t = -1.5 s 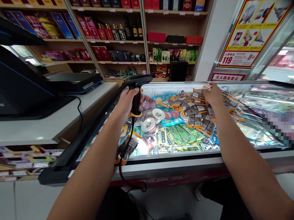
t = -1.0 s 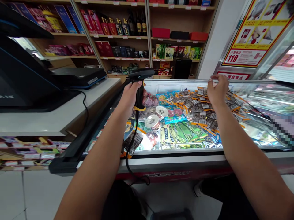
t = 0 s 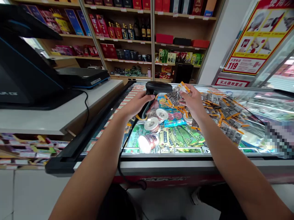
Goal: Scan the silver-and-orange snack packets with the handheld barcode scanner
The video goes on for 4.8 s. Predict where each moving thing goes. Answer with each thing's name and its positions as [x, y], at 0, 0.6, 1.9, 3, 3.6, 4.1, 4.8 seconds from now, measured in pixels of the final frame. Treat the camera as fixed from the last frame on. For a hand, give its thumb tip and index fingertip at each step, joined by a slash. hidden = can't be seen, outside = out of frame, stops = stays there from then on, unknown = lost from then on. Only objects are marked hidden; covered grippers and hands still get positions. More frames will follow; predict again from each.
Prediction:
black handheld barcode scanner: [152, 96] [161, 103] [151, 92] [139, 86] [161, 99] [160, 97] [115, 75]
silver-and-orange snack packet: [180, 92] [185, 91] [212, 93] hidden hidden hidden hidden
silver-and-orange snack packet: hidden hidden hidden [153, 107] [187, 95] [184, 97] hidden
left hand: [156, 98]/[153, 101] [162, 106]/[157, 113] [156, 94]/[154, 96] [135, 79]/[146, 90] [161, 95]/[161, 106] [162, 94]/[161, 104] [106, 69]/[124, 76]
right hand: [180, 92]/[182, 86] [187, 90]/[188, 84] [211, 92]/[215, 88] [154, 104]/[158, 105] [188, 88]/[190, 89] [186, 90]/[185, 93] [133, 127]/[136, 123]

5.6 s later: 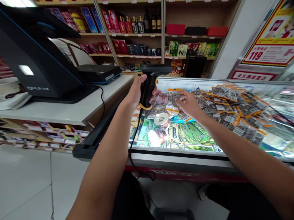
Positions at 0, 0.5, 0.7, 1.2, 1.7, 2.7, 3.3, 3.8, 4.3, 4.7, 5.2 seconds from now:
black handheld barcode scanner: [151, 82] [171, 94] [168, 94] [131, 69] [175, 96] [214, 95] [199, 106] [201, 105] [200, 104] [200, 104] [199, 108]
silver-and-orange snack packet: [174, 98] [194, 93] [191, 94] [192, 100] hidden hidden hidden hidden hidden hidden hidden
silver-and-orange snack packet: hidden [185, 113] [185, 113] [185, 113] [185, 113] hidden [170, 94] [151, 95] hidden hidden hidden
silver-and-orange snack packet: hidden hidden hidden hidden hidden [184, 111] [184, 111] [184, 111] [184, 111] [183, 112] [168, 97]
left hand: [148, 74]/[156, 85] [170, 89]/[170, 101] [168, 88]/[170, 99] [116, 65]/[131, 69] [177, 93]/[173, 94] unknown
right hand: [175, 100]/[178, 97] [194, 95]/[197, 94] [194, 95]/[196, 93] [190, 96]/[192, 89] unknown

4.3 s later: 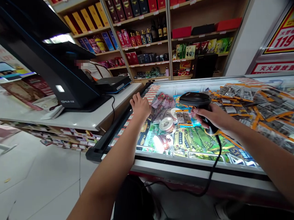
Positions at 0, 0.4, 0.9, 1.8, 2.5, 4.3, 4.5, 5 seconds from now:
black handheld barcode scanner: [201, 109] [201, 109] [199, 113] [214, 100] [221, 95] [206, 105] [215, 100] [212, 104]
silver-and-orange snack packet: [183, 117] [184, 117] [167, 103] [150, 110] [149, 106] hidden hidden hidden
silver-and-orange snack packet: hidden hidden hidden hidden [187, 101] [170, 97] [153, 96] hidden
left hand: [151, 106]/[148, 101] [180, 116]/[177, 109] [172, 109]/[164, 97] [151, 105]/[145, 92] [184, 104]/[183, 101] [172, 99]/[170, 95] [154, 97]/[146, 93] [189, 113]/[190, 101]
right hand: [194, 111]/[195, 116] [193, 111]/[195, 115] [194, 113]/[195, 118] [208, 97]/[207, 100] [220, 87]/[215, 94] [199, 106]/[202, 111] [208, 96]/[210, 101] [203, 100]/[204, 105]

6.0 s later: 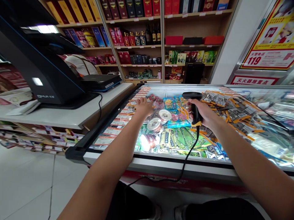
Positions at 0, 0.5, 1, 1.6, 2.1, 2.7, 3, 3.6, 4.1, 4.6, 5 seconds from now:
black handheld barcode scanner: [194, 106] [193, 106] [189, 110] [187, 113] [191, 108] [198, 102] [197, 103] [189, 110] [186, 113] [187, 112] [194, 106]
silver-and-orange snack packet: hidden [179, 110] [172, 109] [168, 106] [152, 103] hidden hidden hidden hidden hidden hidden
silver-and-orange snack packet: hidden hidden hidden hidden hidden [187, 116] [179, 113] [172, 112] [170, 112] [169, 112] [151, 105]
left hand: [155, 108]/[153, 102] [178, 118]/[183, 108] [172, 117]/[173, 114] [168, 111]/[170, 105] [162, 109]/[161, 103] [187, 124]/[191, 112] [178, 119]/[180, 110] [179, 120]/[175, 109] [179, 122]/[175, 110] [179, 122]/[174, 109] [168, 113]/[159, 104]
right hand: [189, 100]/[189, 105] [186, 102]/[186, 106] [181, 105]/[183, 110] [181, 107]/[184, 114] [185, 102]/[186, 108] [196, 94]/[196, 100] [195, 96]/[195, 101] [183, 105]/[182, 110] [179, 108]/[183, 115] [180, 107]/[183, 114] [189, 100]/[190, 106]

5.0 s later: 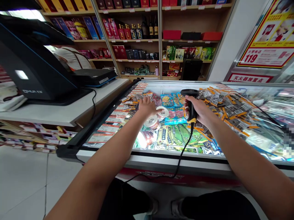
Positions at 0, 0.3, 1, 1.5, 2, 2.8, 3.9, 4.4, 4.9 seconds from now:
black handheld barcode scanner: [191, 103] [202, 96] [189, 109] [186, 111] [187, 107] [193, 104] [185, 110] [185, 111] [188, 107]
silver-and-orange snack packet: hidden [188, 113] [165, 108] [164, 108] [157, 103] hidden hidden hidden hidden
silver-and-orange snack packet: hidden hidden hidden [175, 114] [175, 114] [168, 110] [161, 112] hidden hidden
left hand: [165, 109]/[156, 101] [190, 126]/[193, 111] [160, 105]/[163, 107] [166, 114]/[168, 106] [162, 110]/[161, 104] [169, 114]/[167, 105] [162, 109]/[163, 103] [170, 111]/[174, 102] [171, 116]/[170, 101]
right hand: [186, 97]/[187, 102] [199, 88]/[199, 94] [182, 105]/[185, 111] [180, 107]/[183, 115] [182, 103]/[182, 110] [187, 98]/[187, 104] [178, 106]/[179, 113] [179, 107]/[181, 111] [183, 101]/[183, 108]

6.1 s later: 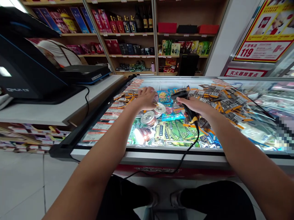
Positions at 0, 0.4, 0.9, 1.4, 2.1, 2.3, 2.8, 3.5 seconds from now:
black handheld barcode scanner: hidden [183, 103] [183, 103] [193, 100] [184, 102] [185, 102] [182, 103] [192, 94]
silver-and-orange snack packet: hidden [171, 106] [168, 105] [149, 98] [148, 99] hidden hidden hidden
silver-and-orange snack packet: hidden hidden hidden hidden [174, 111] [168, 106] [167, 105] [152, 98]
left hand: [155, 107]/[155, 93] [173, 112]/[171, 101] [169, 111]/[166, 98] [157, 104]/[152, 93] [174, 119]/[174, 104] [168, 114]/[166, 97] [167, 112]/[164, 97] [184, 122]/[183, 112]

